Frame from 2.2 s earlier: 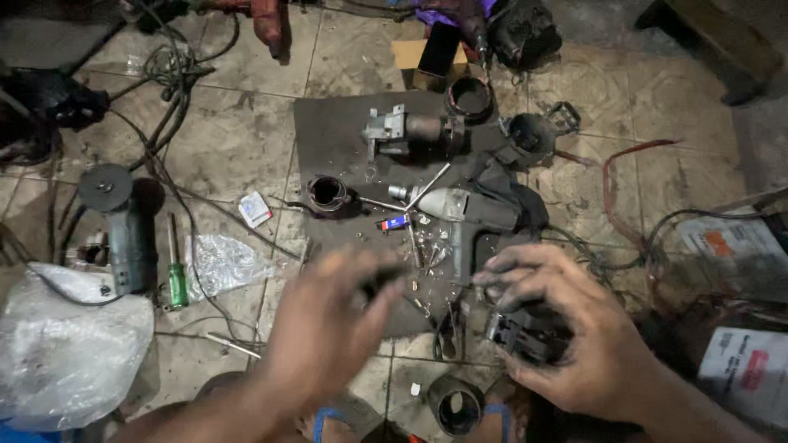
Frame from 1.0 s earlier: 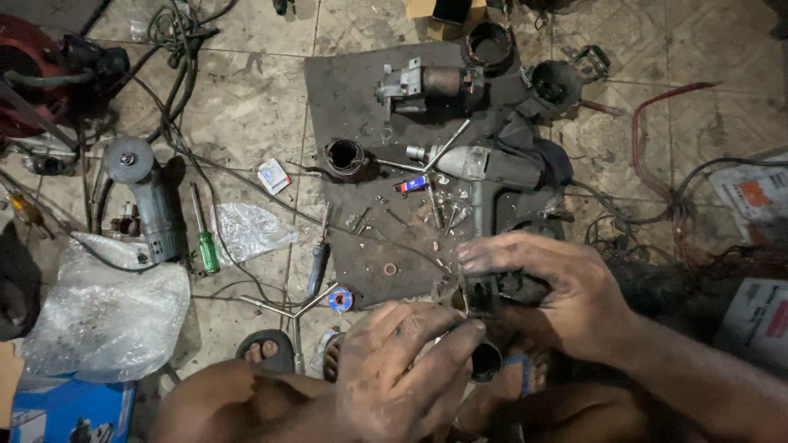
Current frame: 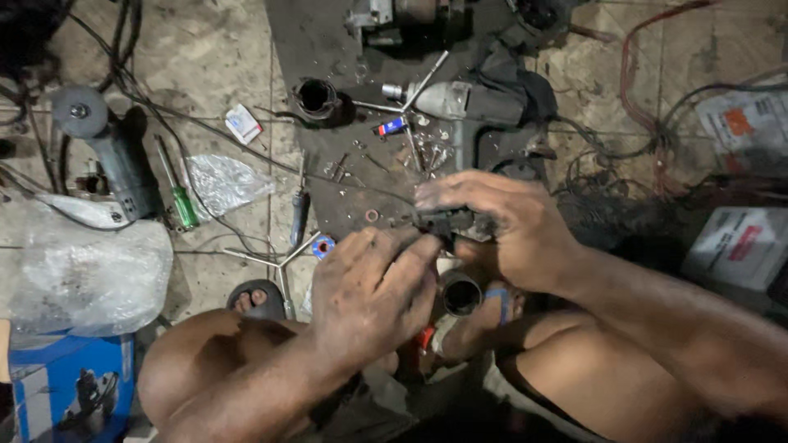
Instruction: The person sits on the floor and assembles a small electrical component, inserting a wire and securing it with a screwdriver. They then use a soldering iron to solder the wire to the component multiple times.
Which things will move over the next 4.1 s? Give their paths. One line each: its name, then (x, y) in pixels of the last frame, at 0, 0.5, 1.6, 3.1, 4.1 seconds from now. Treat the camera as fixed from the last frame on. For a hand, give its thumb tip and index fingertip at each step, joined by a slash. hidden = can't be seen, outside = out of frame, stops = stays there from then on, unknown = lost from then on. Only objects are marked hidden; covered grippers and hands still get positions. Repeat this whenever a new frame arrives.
small black brush holder component: (453, 224) (458, 190) (513, 170) (475, 202) (476, 207)
left hand: (426, 270)/(432, 237) (425, 232)/(405, 201) (444, 209)/(448, 197) (413, 207)/(408, 191) (403, 223)/(410, 204)
right hand: (444, 257)/(430, 208) (447, 226)/(452, 167) (505, 196)/(502, 151) (431, 216)/(430, 193) (446, 214)/(447, 191)

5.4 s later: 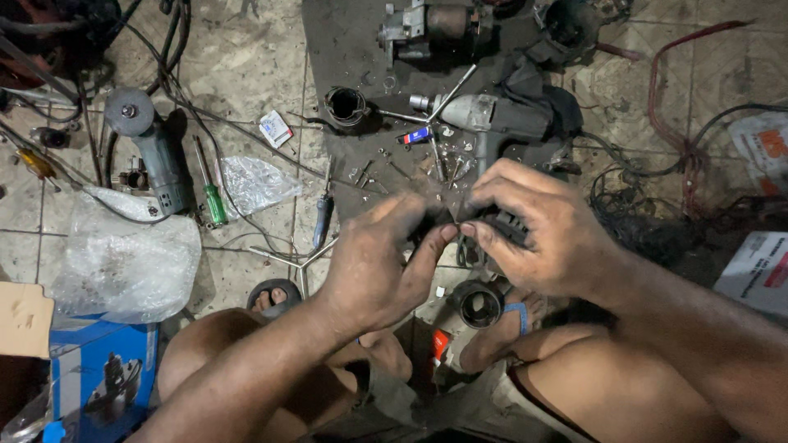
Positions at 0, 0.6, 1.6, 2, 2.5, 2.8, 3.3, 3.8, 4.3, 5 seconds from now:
small black brush holder component: (502, 226) (500, 227) (527, 221) (511, 208) (482, 232) (472, 241) (461, 238) (459, 241) (458, 241) (466, 241)
short copper wire lead: (457, 223) (449, 222) (438, 220) (433, 202) (411, 202) (451, 246) hidden hidden hidden hidden
left hand: (448, 232)/(436, 220) (445, 231)/(423, 229) (427, 236)/(426, 207) (403, 209)/(401, 180) (397, 215)/(379, 188) (435, 287)/(428, 257) (476, 313)/(462, 282) (454, 311)/(454, 275) (459, 304)/(455, 272) (445, 308)/(465, 265)
right hand: (477, 231)/(473, 207) (472, 232)/(470, 209) (487, 223)/(491, 204) (487, 218)/(478, 204) (466, 267)/(452, 216) (451, 264)/(437, 214) (466, 256)/(445, 213) (461, 264)/(440, 216) (457, 267)/(438, 217) (452, 270)/(444, 217)

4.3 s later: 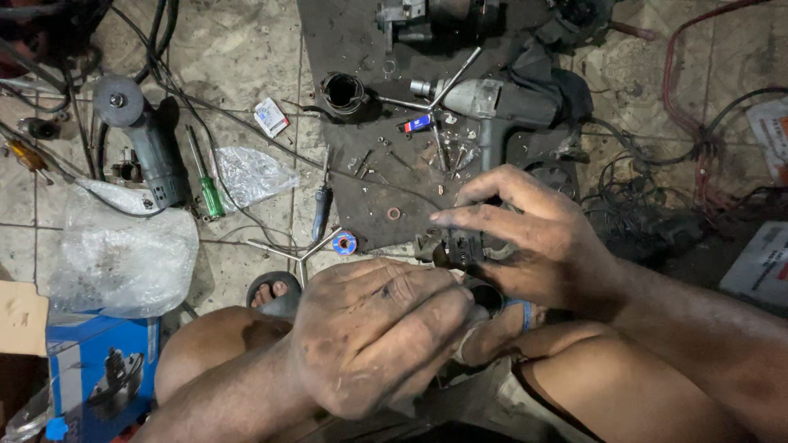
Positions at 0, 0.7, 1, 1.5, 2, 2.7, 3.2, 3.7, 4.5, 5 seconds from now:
small black brush holder component: (461, 246) (469, 247) (468, 240) (470, 237) (469, 237) (434, 216) (414, 216) (410, 220) (428, 221) (427, 219)
left hand: (461, 325)/(457, 292) (446, 321)/(468, 278) (444, 302)/(471, 260) (438, 302)/(459, 249) (445, 282)/(452, 236) (401, 269)/(396, 246) (381, 265)/(370, 251) (368, 283)/(389, 232) (393, 290)/(421, 237) (397, 272)/(417, 235)
right hand: (459, 273)/(439, 222) (454, 277)/(445, 221) (467, 259)/(450, 211) (463, 254)/(449, 207) (456, 256)/(451, 206) (428, 235)/(403, 187) (411, 232)/(376, 191) (424, 241)/(386, 194) (435, 237)/(404, 193) (433, 240)/(402, 194)

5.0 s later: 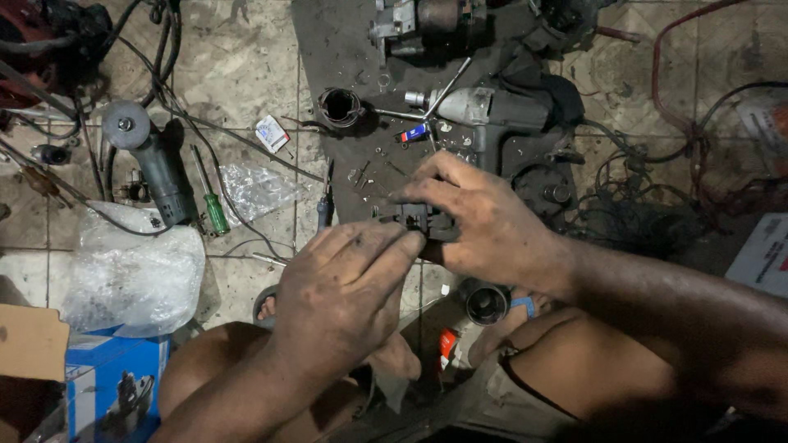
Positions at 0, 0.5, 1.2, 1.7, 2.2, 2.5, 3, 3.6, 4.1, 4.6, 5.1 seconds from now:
small black brush holder component: (424, 220) (428, 221) (438, 218) (444, 217) (447, 191) (434, 193) (424, 199) (425, 205) (422, 211) (425, 211) (418, 215)
short copper wire lead: hidden hidden hidden hidden (447, 229) (437, 228) (417, 224) (415, 232) (415, 237) (420, 239) (414, 243)
left hand: (395, 274)/(412, 235) (400, 255)/(409, 230) (387, 253)/(406, 218) (394, 238)/(401, 213) (451, 252)/(440, 237) (431, 245)/(427, 239) (405, 239)/(398, 233) (410, 246)/(392, 232) (407, 251)/(395, 236) (410, 255)/(399, 235) (404, 258)/(393, 241)
right hand: (431, 241)/(397, 197) (421, 250)/(404, 194) (412, 253)/(414, 189) (417, 256)/(420, 210) (435, 208)/(447, 181) (435, 202)/(446, 177) (438, 236)/(427, 182) (459, 225)/(447, 163) (447, 242)/(448, 187) (453, 238)/(457, 178) (445, 249)/(453, 177)

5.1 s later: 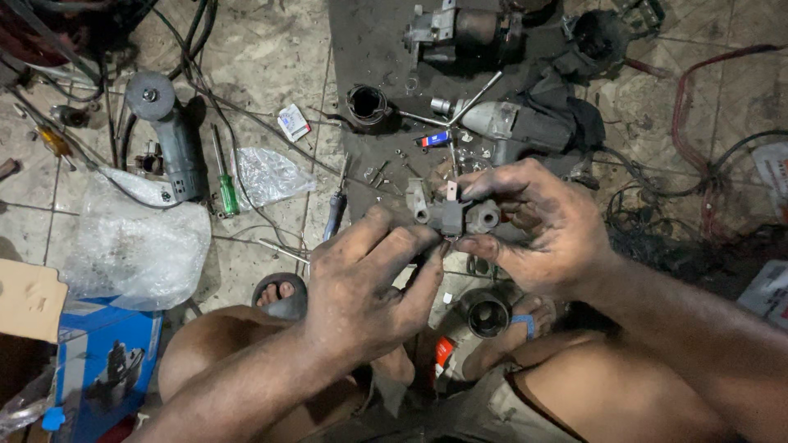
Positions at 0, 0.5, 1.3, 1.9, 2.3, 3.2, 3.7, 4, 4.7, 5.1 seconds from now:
small black brush holder component: (451, 215) (452, 213) (459, 213) (463, 214) (470, 227) (466, 245) (457, 242) (457, 244) (474, 227) (432, 212)
short copper wire lead: (448, 241) (448, 236) (458, 236) hidden hidden (459, 254) (459, 245) (459, 243) (475, 223) hidden
left hand: (435, 255)/(429, 236) (437, 250)/(428, 231) (421, 271)/(429, 223) (439, 260)/(444, 226) (448, 282)/(456, 237) (446, 254)/(445, 218) (445, 245)/(447, 219) (443, 243)/(444, 217) (385, 196)/(384, 171) (328, 187)/(322, 175)
right hand: (471, 252)/(493, 181) (468, 246)/(483, 181) (473, 243)/(476, 189) (469, 243)/(472, 193) (468, 256)/(458, 209) (467, 271)/(447, 225) (466, 259)/(449, 215) (469, 252)/(451, 212) (483, 243)/(476, 206) (417, 208)/(429, 189)

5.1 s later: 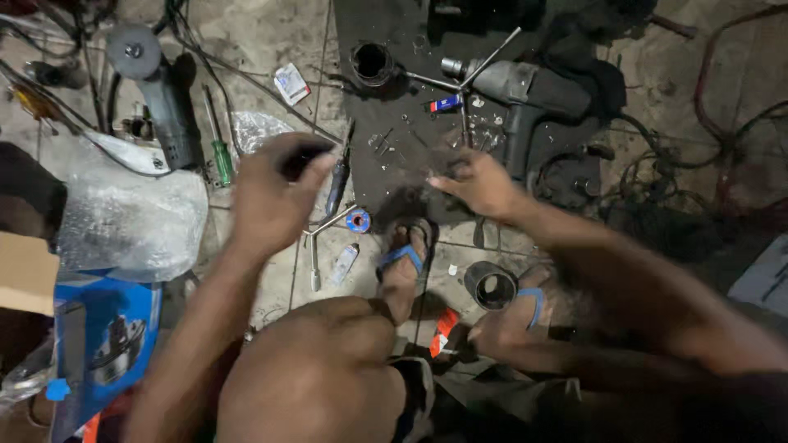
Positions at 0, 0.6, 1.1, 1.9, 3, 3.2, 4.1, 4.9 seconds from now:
small black brush holder component: (441, 185) (420, 169) (416, 176) stops
blue-handled soldering iron: (337, 180) (337, 180) (337, 180) (335, 165) (374, 194) (377, 192) (367, 188) (367, 195)
thin strand of solder wire: hidden hidden hidden (459, 260) (444, 272) (442, 261) (422, 166) (421, 160)
left hand: (334, 157)/(327, 144) (401, 221)/(396, 211) (409, 232)/(409, 219) (347, 166)/(329, 160) (376, 200)/(369, 185) (380, 200)/(372, 185) (368, 191)/(359, 177) (368, 200)/(358, 188)
right hand: (427, 181)/(440, 160) (396, 141)/(404, 129) (426, 133)/(428, 134) (482, 234)/(507, 229) (476, 246)/(491, 245) (477, 242)/(493, 242) (421, 166)/(427, 160) (423, 160)/(426, 157)

